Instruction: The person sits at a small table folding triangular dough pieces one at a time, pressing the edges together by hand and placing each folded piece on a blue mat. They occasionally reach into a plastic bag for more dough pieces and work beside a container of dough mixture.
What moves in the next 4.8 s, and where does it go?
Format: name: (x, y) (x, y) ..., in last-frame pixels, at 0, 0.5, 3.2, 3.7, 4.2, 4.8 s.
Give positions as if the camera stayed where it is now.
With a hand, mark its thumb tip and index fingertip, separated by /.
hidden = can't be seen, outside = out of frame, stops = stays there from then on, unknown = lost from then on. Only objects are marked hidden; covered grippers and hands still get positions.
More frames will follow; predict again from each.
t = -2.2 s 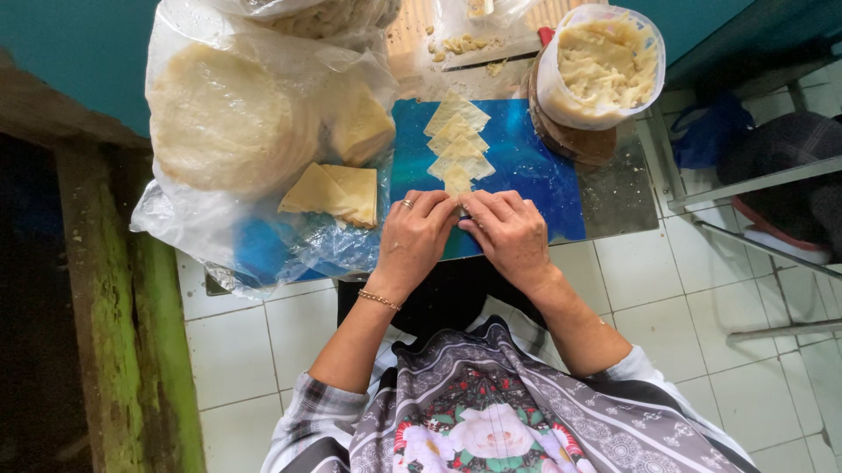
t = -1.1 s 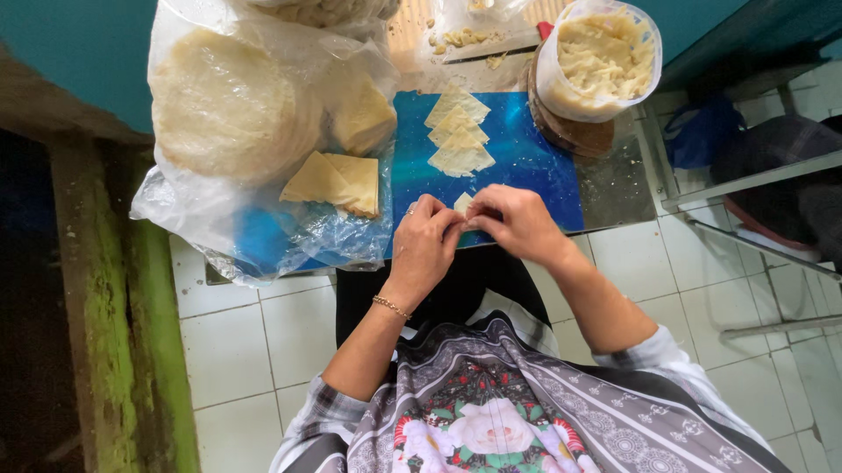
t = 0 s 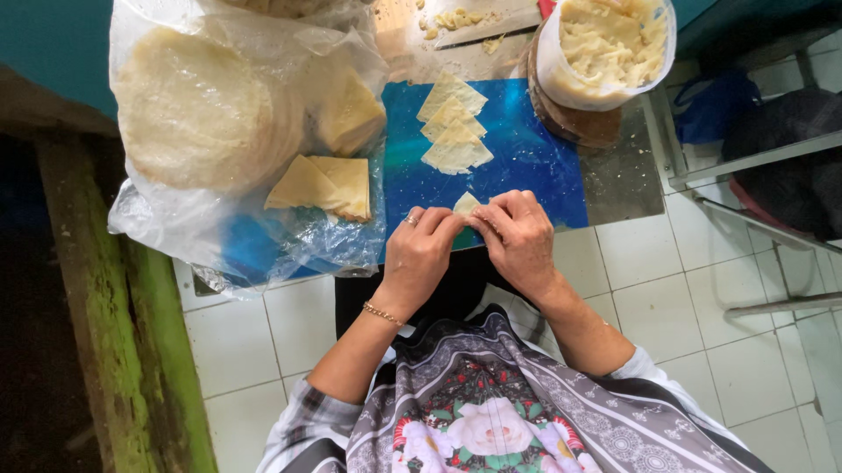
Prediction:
small white plastic spoon: hidden hidden outside (512, 85) (481, 136) (481, 136)
left hand: (460, 226)/(461, 222) (461, 219)/(461, 211) outside (461, 184)/(461, 148) (439, 176)/(457, 141) (446, 175)/(456, 141)
right hand: (473, 220)/(478, 216) (482, 215)/(478, 204) outside (532, 86)/(525, 90) (495, 136)/(493, 131) (497, 137)/(495, 130)

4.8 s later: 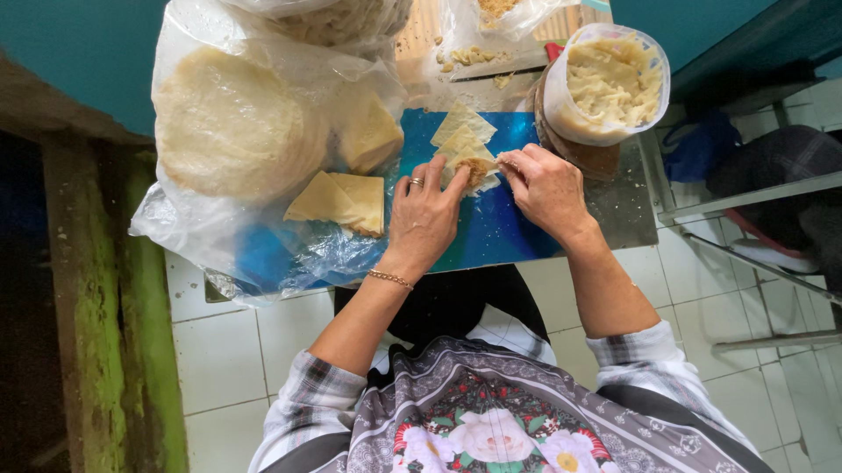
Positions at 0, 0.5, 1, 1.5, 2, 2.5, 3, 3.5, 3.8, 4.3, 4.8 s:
triangular dough wrapper: (474, 175) (474, 175) (474, 175) (474, 175) (474, 175) (466, 174) (465, 174) (470, 187) (471, 223) stops
small white plastic spoon: (489, 166) (493, 135) (515, 28) outside stops
left hand: (452, 201)/(464, 169) (446, 200)/(454, 174) (455, 205)/(460, 173) (457, 202)/(455, 179) (442, 186)/(434, 181) (438, 178)/(432, 173) (450, 193)/(450, 187) (449, 196)/(452, 194) (458, 234)/(457, 234) (459, 249)/(462, 243) (463, 234)/(459, 234)
right hand: (503, 168)/(501, 160) (512, 139)/(505, 148) (526, 31)/(518, 40) (516, 23)/outside (487, 180)/(496, 176) (471, 190)/(480, 170) (466, 200)/(468, 176) (478, 202)/(476, 198) (472, 240)/(478, 235) stops

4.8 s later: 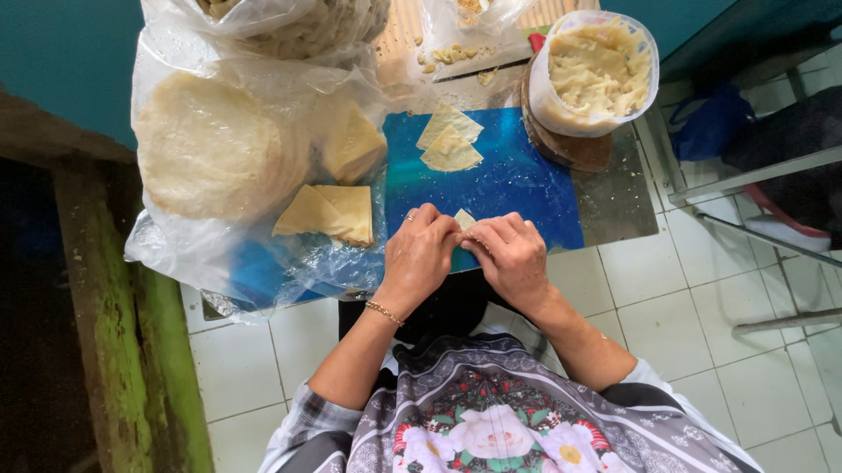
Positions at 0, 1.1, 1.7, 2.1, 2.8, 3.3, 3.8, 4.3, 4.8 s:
triangular dough wrapper: (463, 223) (462, 221) (455, 212) (450, 208) hidden hidden hidden hidden hidden
small white plastic spoon: (483, 5) (483, 5) (483, 5) (483, 5) (483, 5) outside outside (488, 99) (471, 142)
left hand: (458, 234)/(455, 235) (453, 225)/(454, 223) (460, 213)/(453, 210) (464, 201)/(457, 201) (471, 214)/(464, 189) (471, 204)/(459, 167) (467, 206)/(458, 171) (449, 187)/(444, 165) (441, 169)/(452, 140)
right hand: (464, 242)/(470, 235) (466, 238)/(467, 223) (466, 224)/(465, 205) (473, 212)/(470, 190) unknown

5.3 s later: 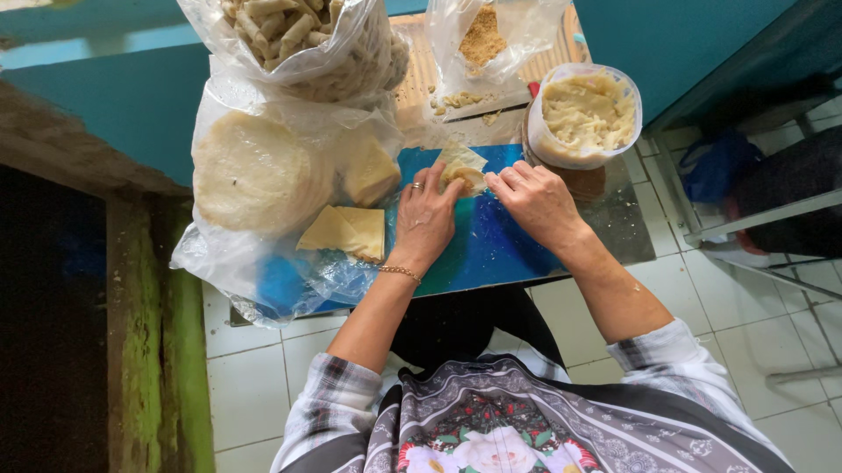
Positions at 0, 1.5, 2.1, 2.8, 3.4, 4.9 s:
small white plastic spoon: (479, 179) (497, 50) (487, 47) stops
left hand: (448, 201)/(459, 180) (449, 207)/(449, 191) (447, 191)/(438, 185) (451, 193)/(452, 185) (451, 189)/(450, 186) (443, 190)/(448, 175)
right hand: (503, 191)/(493, 178) (516, 37)/(514, 35) (483, 188)/(494, 184) (468, 193)/(471, 175) (467, 200)/(461, 185) (479, 201)/(477, 195)

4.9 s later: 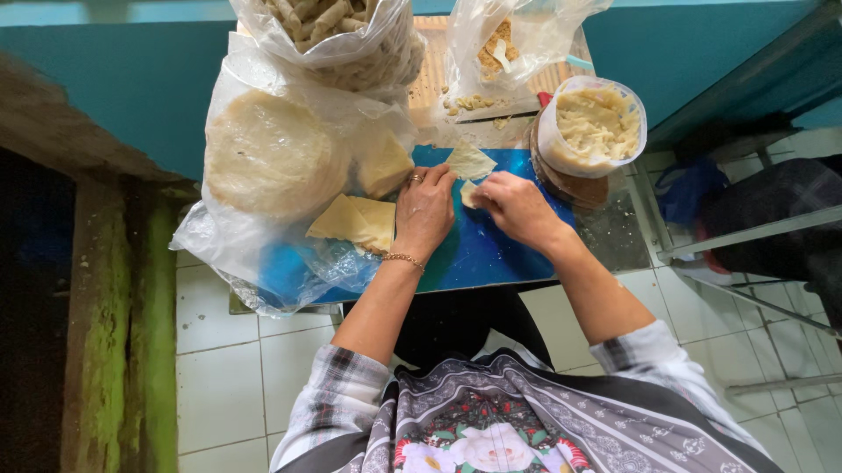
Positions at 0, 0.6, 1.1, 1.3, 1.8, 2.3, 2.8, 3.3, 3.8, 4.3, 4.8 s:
triangular dough wrapper: (471, 196) (484, 209) (482, 211) (483, 212) (482, 213) (482, 213) (481, 211) (481, 210) (485, 219) stops
left hand: (446, 190)/(451, 176) (472, 225)/(470, 224) (476, 229)/(472, 226) (473, 228)/(470, 229) (471, 227)/(469, 227) (471, 229)/(466, 230) (469, 226)/(466, 223) (474, 234)/(472, 231) (477, 239)/(472, 239) (475, 235)/(474, 236) (478, 232)/(476, 234)
right hand: (481, 203)/(479, 198) (484, 223)/(485, 219) (481, 225)/(484, 218) (480, 234)/(484, 224) (481, 239)/(482, 227) (482, 235)/(483, 227) (483, 235)/(481, 226) (481, 228)/(487, 223) (487, 245)/(489, 237) (566, 183)/(577, 161) (585, 165)/(592, 160)

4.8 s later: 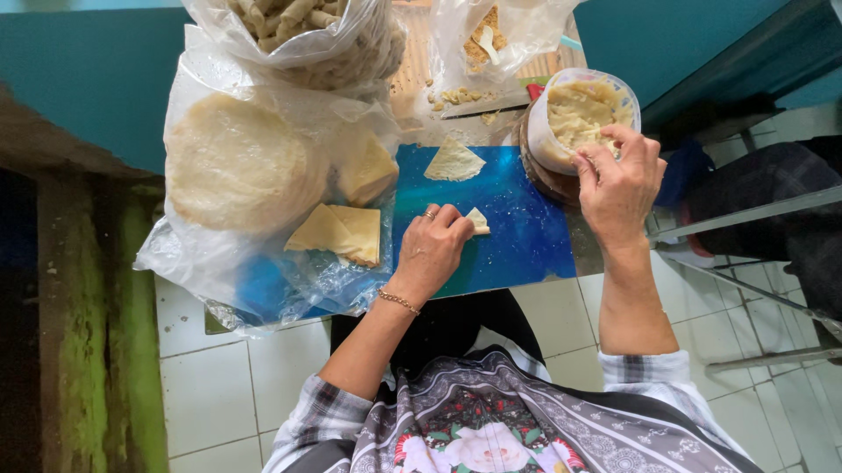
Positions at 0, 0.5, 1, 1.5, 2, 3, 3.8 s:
left hand: (467, 232)/(464, 235) (469, 235)/(467, 235) (467, 234)/(463, 236) (466, 230)/(463, 232) (466, 229)/(462, 230) (464, 230)/(468, 212) (473, 220)/(464, 225)
right hand: (576, 161)/(583, 155) (496, 227)/(471, 209) (494, 231)/(471, 213) (508, 225)/(490, 195) (502, 227)/(475, 210) (477, 234)/(475, 207) (477, 232)/(477, 215)

